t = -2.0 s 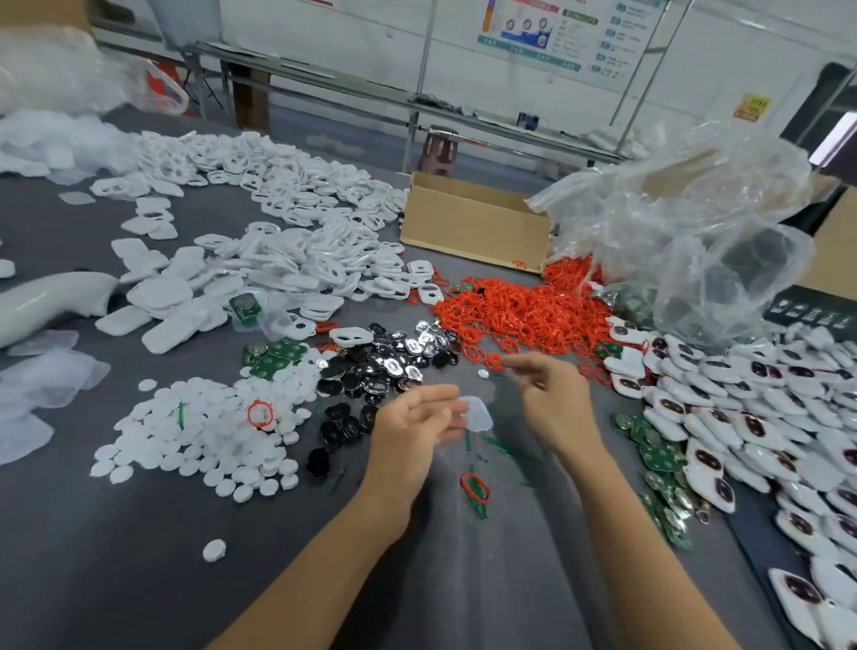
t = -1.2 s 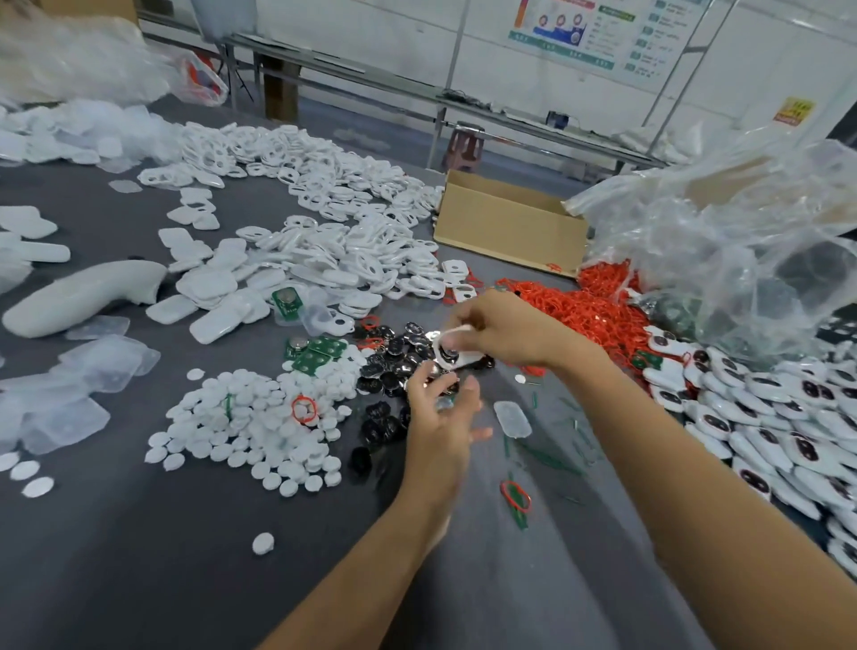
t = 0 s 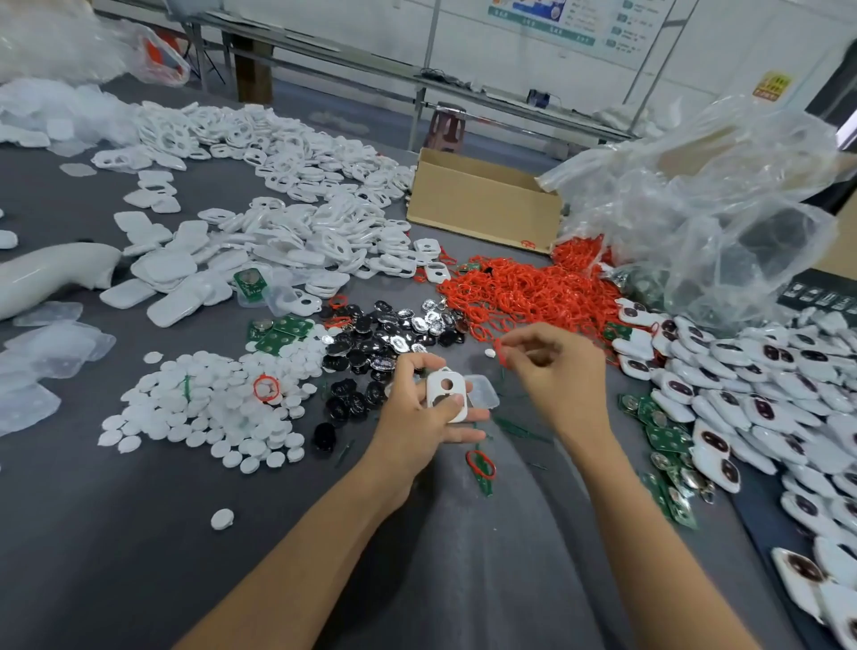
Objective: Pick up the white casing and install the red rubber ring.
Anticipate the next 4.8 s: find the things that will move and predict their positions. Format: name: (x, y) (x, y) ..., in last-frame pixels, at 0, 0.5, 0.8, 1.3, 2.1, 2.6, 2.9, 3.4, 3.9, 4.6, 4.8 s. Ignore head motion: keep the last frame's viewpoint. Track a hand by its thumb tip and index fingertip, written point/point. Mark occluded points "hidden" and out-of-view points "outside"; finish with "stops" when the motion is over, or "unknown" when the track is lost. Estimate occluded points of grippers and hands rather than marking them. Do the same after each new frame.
white front casing with two holes: (446, 394) (462, 411) (450, 393) (464, 399) (466, 405) (461, 409) (450, 404) (466, 405) (466, 408) (473, 417) (476, 418)
red rubber ring: (501, 348) (471, 398) (474, 390) (487, 391) (508, 392) (486, 395) (479, 393) (467, 390) (465, 396) (474, 400) (476, 398)
left hand: (458, 395)/(449, 369) (484, 430)/(456, 388) (474, 402)/(450, 378) (468, 408)/(458, 372) (468, 408)/(458, 378) (478, 399)/(483, 399) (465, 391)/(466, 397) (475, 409)/(472, 385) (469, 422)/(470, 399) (468, 392)/(488, 392) (469, 391)/(492, 396)
right hand: (504, 352)/(500, 346) (475, 396)/(466, 389) (481, 395)/(470, 390) (491, 386)/(487, 379) (497, 383)/(496, 374) (488, 402)/(474, 394) (475, 410)/(462, 384) (481, 399)/(477, 373) (476, 408)/(465, 384) (476, 414)/(475, 385) (476, 409)/(476, 382)

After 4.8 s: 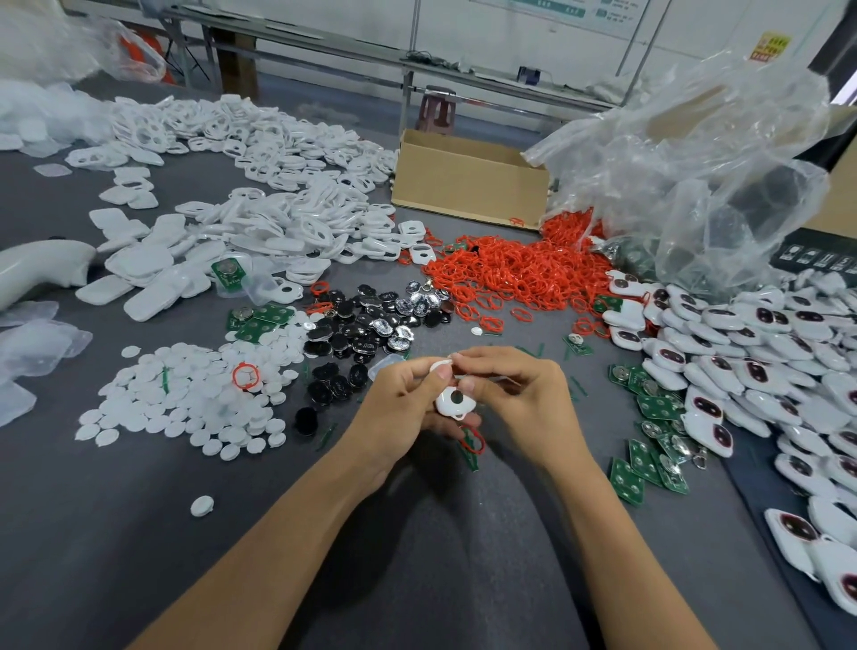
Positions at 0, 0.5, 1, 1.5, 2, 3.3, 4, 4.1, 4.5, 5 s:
white front casing with two holes: (453, 391) (462, 378) (476, 394) (465, 383) (452, 384) (446, 381) (449, 387) (447, 387) (457, 385) (452, 376)
red rubber ring: (457, 373) (463, 366) (478, 382) (476, 367) (461, 369) (452, 366) (453, 370) (453, 370) (463, 378) (452, 364)
left hand: (450, 367)/(475, 371) (461, 363)/(468, 372) (485, 383)/(481, 392) (475, 378)/(477, 389) (459, 353)/(472, 373) (442, 350)/(469, 365) (448, 363)/(462, 369) (446, 363)/(461, 366) (455, 370)/(474, 370) (450, 368)/(462, 361)
right hand: (459, 385)/(455, 357) (480, 366)/(456, 356) (492, 379)/(467, 383) (476, 370)/(476, 361) (476, 369)/(474, 377) (466, 363)/(465, 366) (472, 372)/(461, 366) (469, 371)/(459, 369) (465, 379)/(458, 356) (462, 362)/(452, 350)

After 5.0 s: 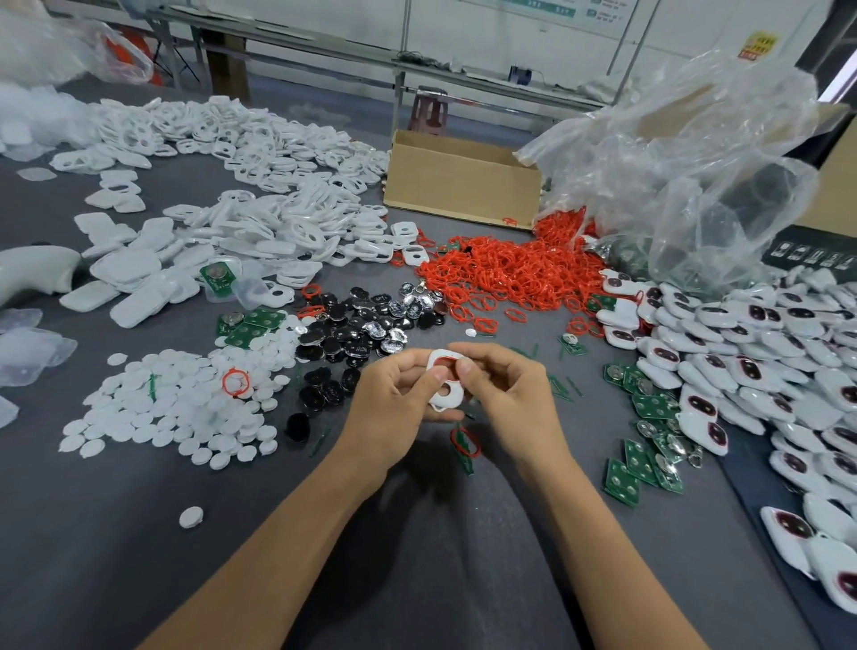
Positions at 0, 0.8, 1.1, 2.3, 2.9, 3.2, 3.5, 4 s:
red rubber ring: (446, 367) (439, 363) (435, 381) (447, 353) (443, 363) hidden hidden hidden
black oval lens: hidden hidden hidden (505, 346) (445, 363) (447, 370) (448, 370) (447, 379)
left hand: (443, 371)/(456, 364) (464, 389)/(446, 337) (464, 394)/(453, 386) (454, 376)/(462, 350) (447, 380)/(464, 360) (451, 381)/(471, 369) (448, 377)/(470, 371) (451, 383)/(469, 381)
right hand: (456, 365)/(446, 353) (438, 360)/(438, 362) (401, 332)/(395, 327) (520, 346)/(488, 331) (455, 358)/(462, 363) (451, 362)/(462, 367) (450, 364)/(464, 354) (453, 376)/(460, 379)

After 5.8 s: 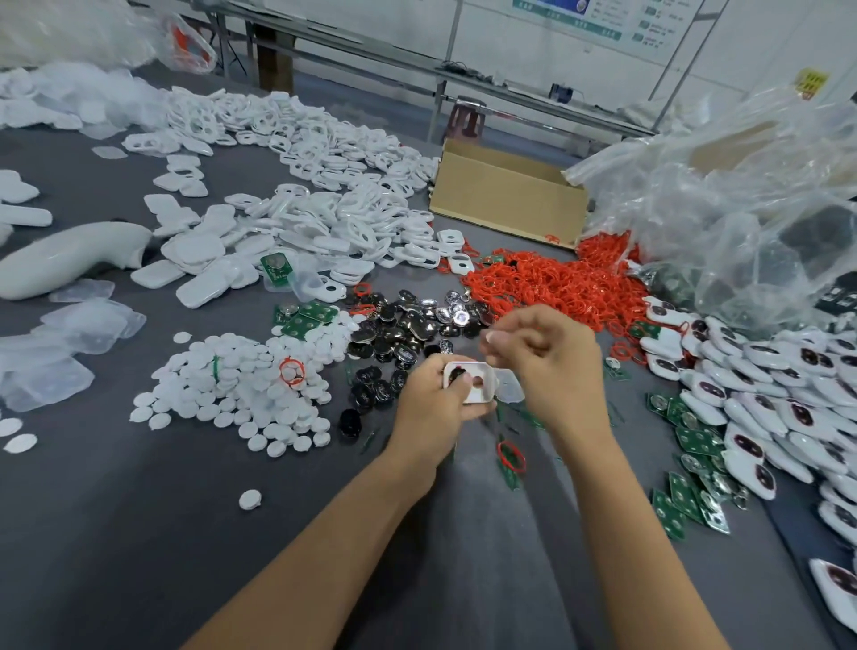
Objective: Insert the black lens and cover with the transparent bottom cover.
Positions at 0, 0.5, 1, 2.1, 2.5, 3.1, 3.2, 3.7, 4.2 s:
red rubber ring: hidden hidden hidden hidden hidden (450, 373) (449, 372) (451, 374) (469, 380)
small white round button: (487, 340) (476, 378) hidden hidden (472, 390) (473, 379) (473, 378) (474, 379) hidden
transparent cover: (508, 386) (508, 386) (508, 386) (508, 386) (508, 386) (508, 386) (506, 384) (527, 366) (504, 380)
right hand: (490, 340)/(490, 336) (478, 375)/(479, 372) (479, 380)/(483, 377) (486, 385)/(471, 371) (581, 376)/(558, 357) (540, 360)/(518, 349) (514, 383)/(505, 372) (538, 373)/(530, 358) (510, 381)/(520, 363)

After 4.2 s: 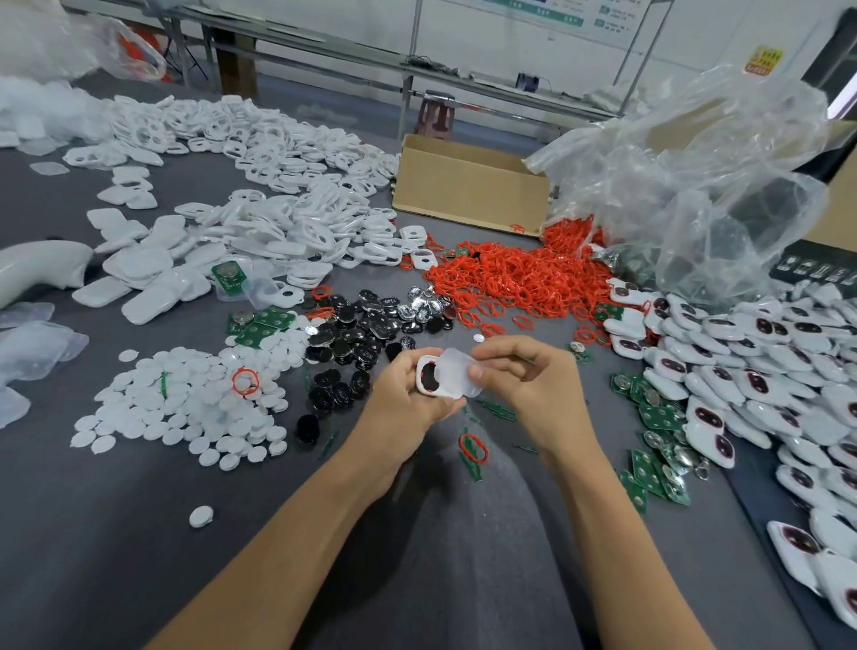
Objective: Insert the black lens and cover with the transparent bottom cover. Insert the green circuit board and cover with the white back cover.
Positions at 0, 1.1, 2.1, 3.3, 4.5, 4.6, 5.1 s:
transparent cover: (457, 373) (433, 371) (442, 375) (439, 375) hidden hidden hidden
green circuit board: hidden hidden (506, 358) (543, 383) (440, 373) stops
right hand: (468, 373)/(476, 355) (518, 385)/(482, 349) (519, 359)/(511, 346) (536, 386)/(550, 374) (452, 370)/(455, 360) (450, 370)/(453, 362) (454, 378)/(448, 368)

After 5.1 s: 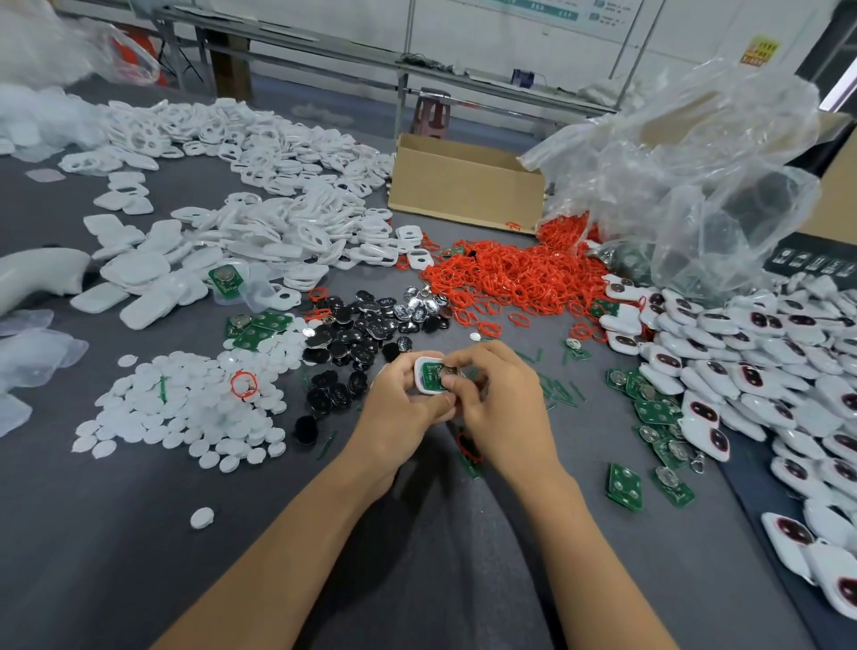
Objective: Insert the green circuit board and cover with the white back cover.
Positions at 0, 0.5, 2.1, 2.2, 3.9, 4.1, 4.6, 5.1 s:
white back cover: hidden hidden hidden hidden (431, 298) (502, 359) (512, 369) (461, 372)
left hand: (448, 401)/(449, 362) (449, 398)/(449, 360) (433, 375)/(448, 363) (433, 375)/(448, 361) (438, 376)/(452, 367) (434, 375)/(448, 364) (439, 377)/(454, 368) (441, 379)/(460, 365)
right hand: (450, 377)/(444, 368) (448, 371)/(445, 362) (450, 377)/(444, 368) (449, 377)/(444, 367) (419, 291)/(411, 283) (490, 348)/(495, 347) (491, 373)/(510, 366) (462, 394)/(464, 364)

